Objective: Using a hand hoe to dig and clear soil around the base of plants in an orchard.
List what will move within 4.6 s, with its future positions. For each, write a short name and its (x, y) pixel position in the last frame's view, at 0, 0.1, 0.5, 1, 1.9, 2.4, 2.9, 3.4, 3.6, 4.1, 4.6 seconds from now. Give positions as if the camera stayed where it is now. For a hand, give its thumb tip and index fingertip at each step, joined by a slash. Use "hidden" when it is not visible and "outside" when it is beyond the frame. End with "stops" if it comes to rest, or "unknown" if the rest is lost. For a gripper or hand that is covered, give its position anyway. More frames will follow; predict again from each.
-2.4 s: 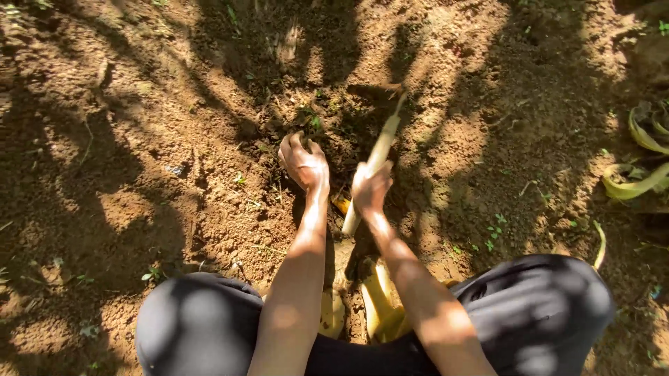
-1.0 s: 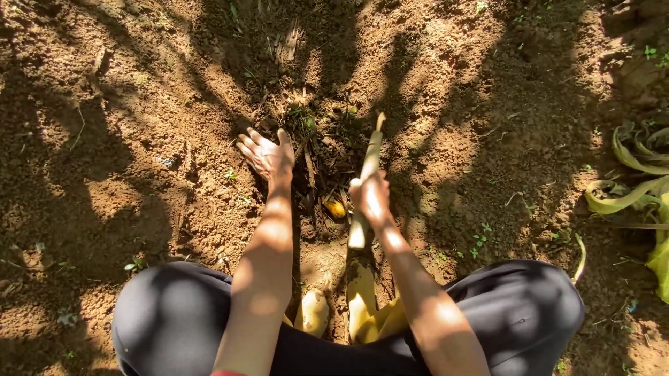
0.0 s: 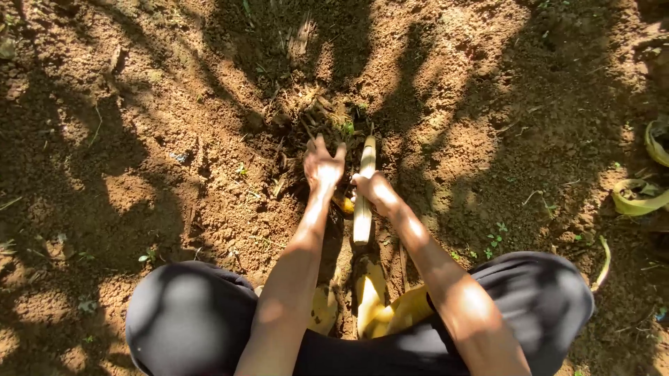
left hand: (341, 145)/(321, 136) (326, 142)/(309, 138) (315, 158)/(291, 148) (329, 152)/(326, 140) (296, 164)/(278, 154) (298, 155)/(283, 162) (286, 139)/(294, 142) (304, 124)/(313, 123) (317, 126)/(318, 120) (271, 95)/(262, 73) (298, 153)/(287, 154)
right hand: (351, 178)/(360, 182) (351, 176)/(363, 181) (371, 163)/(366, 174) (360, 169)/(361, 180) (363, 169)/(371, 175) (365, 165)/(366, 173) (365, 164)/(366, 174) (364, 170)/(366, 177) (364, 159)/(364, 169) (364, 163)/(362, 173) (363, 154)/(362, 164)

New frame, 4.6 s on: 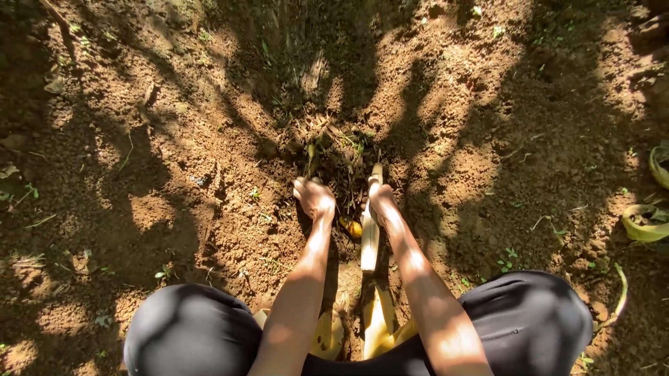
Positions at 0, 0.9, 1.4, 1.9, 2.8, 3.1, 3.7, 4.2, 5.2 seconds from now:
hand hoe with wooden handle: (374, 190) (372, 194) (371, 192) (374, 196) (377, 192) (375, 207) (380, 205) (395, 200) (385, 193)
clump of weeds and twigs: (337, 151) (339, 152) (339, 152) (345, 147) (344, 155) (346, 157) (352, 157) (360, 147) (360, 143)
left hand: (308, 179)/(297, 180) (325, 171)/(324, 171) (328, 170)/(323, 167) (360, 161)/(350, 153) (335, 172)/(306, 175) (343, 170)/(316, 172) (352, 164)/(329, 165) (371, 149)/(345, 143) (381, 151)/(339, 137)
right hand: (371, 181)/(370, 191) (367, 186)/(367, 195) (370, 185)/(368, 193) (385, 206)/(384, 191) (376, 194)/(374, 193) (374, 215)/(377, 221) (377, 198)/(372, 215) (393, 171)/(383, 195) (386, 174)/(375, 195)

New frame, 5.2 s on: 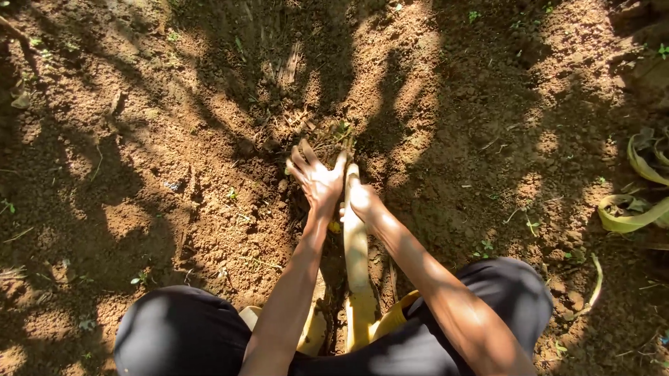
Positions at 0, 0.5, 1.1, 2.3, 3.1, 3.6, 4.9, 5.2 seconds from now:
hand hoe with wooden handle: (352, 193) (344, 191) (364, 173) hidden hidden hidden hidden hidden
clump of weeds and twigs: (324, 144) (319, 140) (325, 109) hidden hidden hidden hidden hidden
left hand: (344, 152)/(302, 139) (336, 149)/(292, 138) (354, 109)/(293, 93) unknown
right hand: (352, 175)/(343, 195) (349, 168)/(339, 190) (364, 168)/(354, 188) unknown

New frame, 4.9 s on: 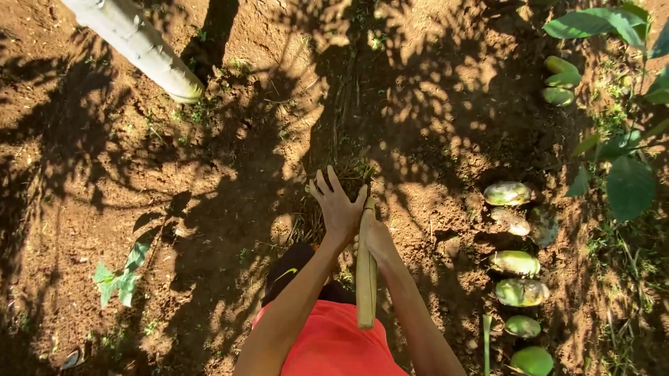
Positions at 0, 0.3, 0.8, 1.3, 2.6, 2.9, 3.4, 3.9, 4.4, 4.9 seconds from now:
hand hoe with wooden handle: (367, 222) (376, 161) (378, 46) outside outside outside outside outside outside outside
clump of weeds and twigs: (348, 178) (361, 116) (369, 2) outside outside outside outside outside outside outside
left hand: (365, 188)/(330, 169) (376, 127)/(344, 107) (382, 8)/outside outside outside outside outside outside outside outside
right hand: (369, 213)/(359, 229) (381, 149)/(367, 166) (382, 33)/(375, 56) outside outside outside outside outside outside outside

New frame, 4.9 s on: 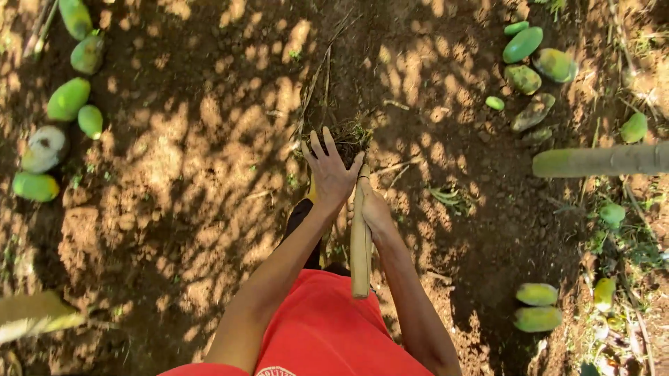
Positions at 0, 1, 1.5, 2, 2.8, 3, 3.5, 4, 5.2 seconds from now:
hand hoe with wooden handle: (362, 192) outside outside outside outside outside outside outside outside
clump of weeds and twigs: (341, 141) outside outside outside outside outside outside outside outside
left hand: (364, 153)/(326, 128) outside outside outside outside outside outside outside outside
right hand: (368, 181)/(358, 198) outside outside outside outside outside outside outside outside

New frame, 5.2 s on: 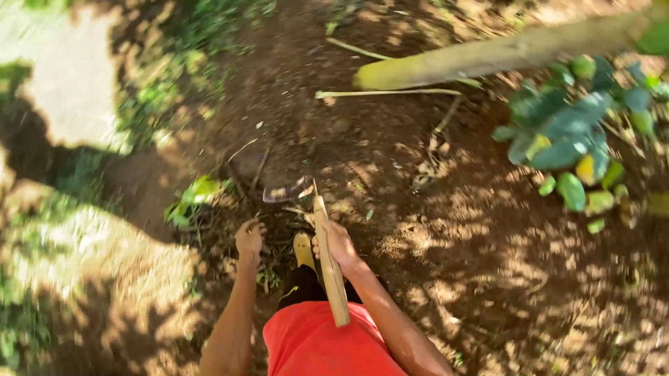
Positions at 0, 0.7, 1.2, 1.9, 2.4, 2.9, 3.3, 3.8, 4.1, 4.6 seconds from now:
hand hoe with wooden handle: (321, 214) (467, 307) outside outside outside outside outside outside outside outside
left hand: (257, 223)/(259, 219) (450, 255)/(432, 250) outside/(542, 351) (607, 375)/(593, 352) outside outside outside outside outside outside
right hand: (323, 221)/(316, 230) (473, 314)/(453, 310) outside outside outside outside outside outside outside outside

